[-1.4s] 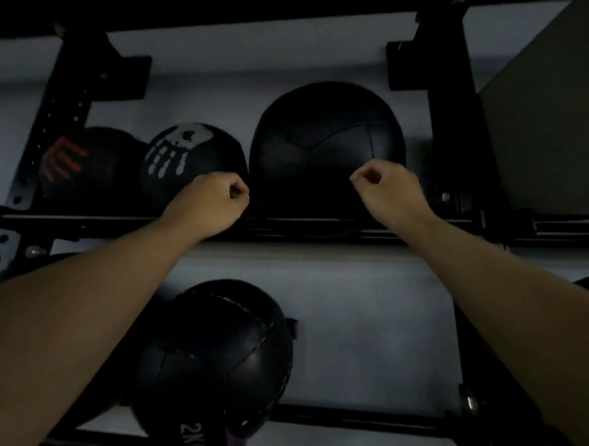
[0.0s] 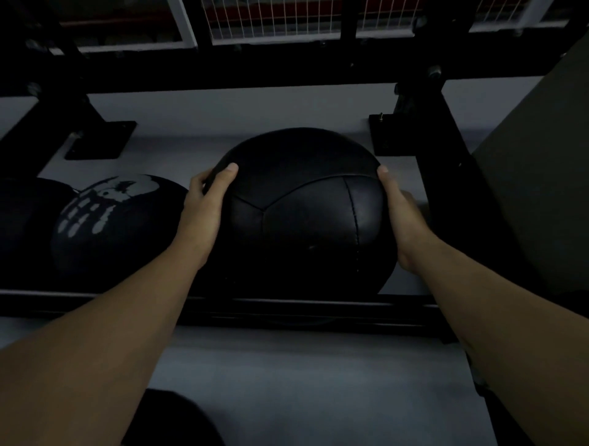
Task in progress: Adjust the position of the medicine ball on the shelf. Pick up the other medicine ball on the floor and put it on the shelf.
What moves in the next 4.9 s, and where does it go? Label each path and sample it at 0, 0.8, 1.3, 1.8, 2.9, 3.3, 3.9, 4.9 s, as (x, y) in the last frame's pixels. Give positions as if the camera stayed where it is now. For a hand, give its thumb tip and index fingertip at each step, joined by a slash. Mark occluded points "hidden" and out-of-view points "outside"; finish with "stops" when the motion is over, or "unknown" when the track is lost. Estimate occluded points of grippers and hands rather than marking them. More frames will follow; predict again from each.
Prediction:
large black stitched medicine ball: (302, 216) (292, 152) (336, 273) outside outside outside stops
left hand: (234, 165)/(229, 169) (109, 64)/(189, 123) outside/(94, 207) outside/(201, 413) outside/(301, 410) unknown
right hand: (376, 166)/(366, 186) (464, 59)/(419, 124) outside/(582, 259) outside outside/(493, 429) unknown

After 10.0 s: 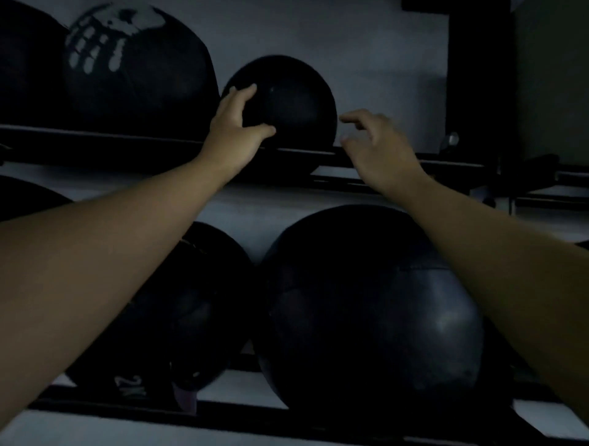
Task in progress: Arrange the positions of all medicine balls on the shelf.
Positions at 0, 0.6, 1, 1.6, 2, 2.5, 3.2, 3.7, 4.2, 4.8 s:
black 2 kg medicine ball with purple tag: (175, 317) (175, 317) (175, 317) (175, 317) (175, 317) (175, 317) (175, 317) (125, 317) (125, 308) (136, 304)
large black stitched medicine ball: (373, 313) (355, 306) (351, 307) (344, 309) (348, 308) (351, 310) (360, 305) (391, 303) stops
left hand: (270, 131)/(254, 92) (315, 236)/(301, 222) (307, 244)/(289, 231) (308, 247)/(277, 247) (298, 249)/(286, 246) (313, 244)/(286, 239) (302, 246)/(290, 245) (183, 248)/(190, 230) (126, 208)/(149, 232) (134, 218)/(149, 217)
right hand: (343, 136)/(339, 121) (429, 229)/(418, 218) (429, 237)/(424, 223) (435, 263)/(430, 236) (436, 254)/(434, 228) (417, 225)/(417, 218) (417, 239)/(422, 223) (243, 237)/(257, 224) (135, 240)/(185, 226) (149, 252)/(201, 243)

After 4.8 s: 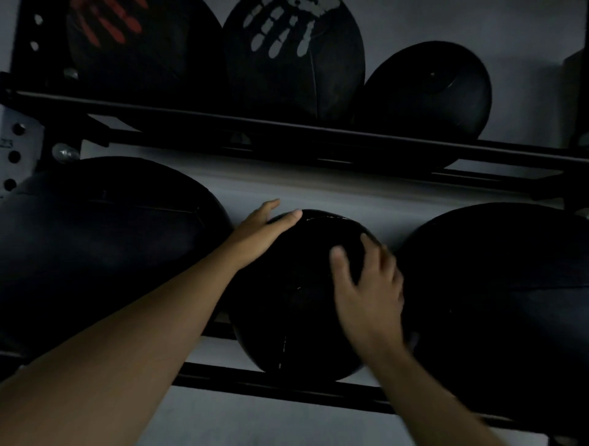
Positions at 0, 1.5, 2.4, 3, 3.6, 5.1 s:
black 2 kg medicine ball with purple tag: (308, 294) (311, 292) (320, 257) stops
left hand: (302, 210)/(288, 207) (294, 239)/(286, 214) (73, 163)/(76, 149) (32, 174)/(44, 172) (34, 192)/(47, 168) (455, 42)/(429, 27)
right hand: (344, 247)/(362, 236) (362, 242)/(357, 222) (143, 168)/(173, 166) (101, 171)/(154, 160) (109, 187)/(153, 167) (507, 53)/(509, 63)

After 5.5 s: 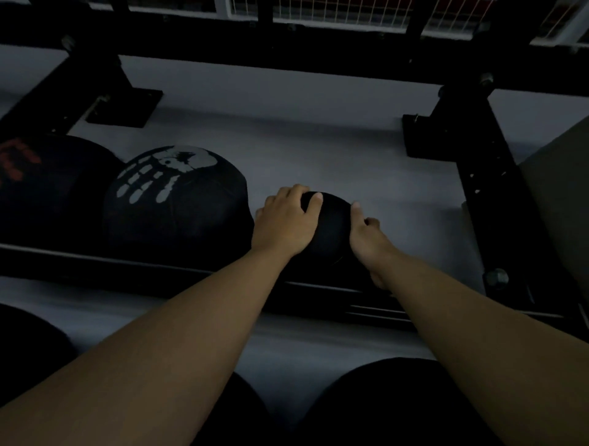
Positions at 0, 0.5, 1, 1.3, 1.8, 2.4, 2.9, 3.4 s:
left hand: (315, 194)/(306, 192) (315, 200)/(301, 195) (307, 203)/(301, 188) (218, 174)/(221, 160) (127, 174)/(133, 155) (81, 156)/(103, 151) outside/(1, 129) outside/(13, 135)
right hand: (353, 200)/(365, 217) (355, 200)/(350, 209) (334, 194)/(335, 188) (262, 181)/(265, 180) (159, 172)/(188, 151) (136, 173)/(160, 158) outside/(29, 133) outside/(36, 137)

